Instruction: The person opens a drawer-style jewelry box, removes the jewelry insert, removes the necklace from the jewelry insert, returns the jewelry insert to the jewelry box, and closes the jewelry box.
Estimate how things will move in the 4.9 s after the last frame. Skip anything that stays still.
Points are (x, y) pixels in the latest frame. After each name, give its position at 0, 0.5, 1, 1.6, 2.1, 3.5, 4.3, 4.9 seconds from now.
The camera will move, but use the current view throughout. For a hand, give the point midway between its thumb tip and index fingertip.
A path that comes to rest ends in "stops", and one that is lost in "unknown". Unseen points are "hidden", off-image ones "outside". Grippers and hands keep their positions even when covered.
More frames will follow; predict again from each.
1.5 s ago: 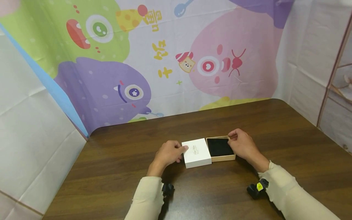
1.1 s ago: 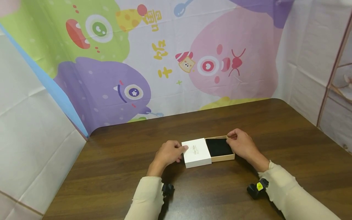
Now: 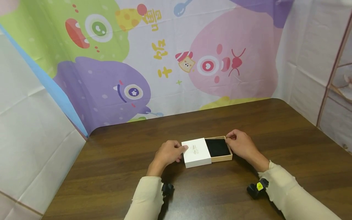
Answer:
right hand: (222, 137) (222, 137) (222, 137) (221, 138) (220, 139) (216, 140) stops

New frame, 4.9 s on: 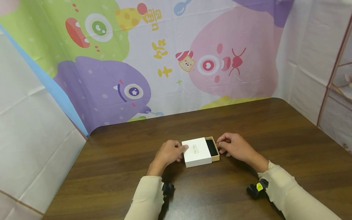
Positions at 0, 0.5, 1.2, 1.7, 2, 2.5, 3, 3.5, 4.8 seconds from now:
right hand: (214, 141) (214, 141) (214, 142) (213, 142) (213, 143) (212, 144) (211, 144) (210, 145) (209, 147)

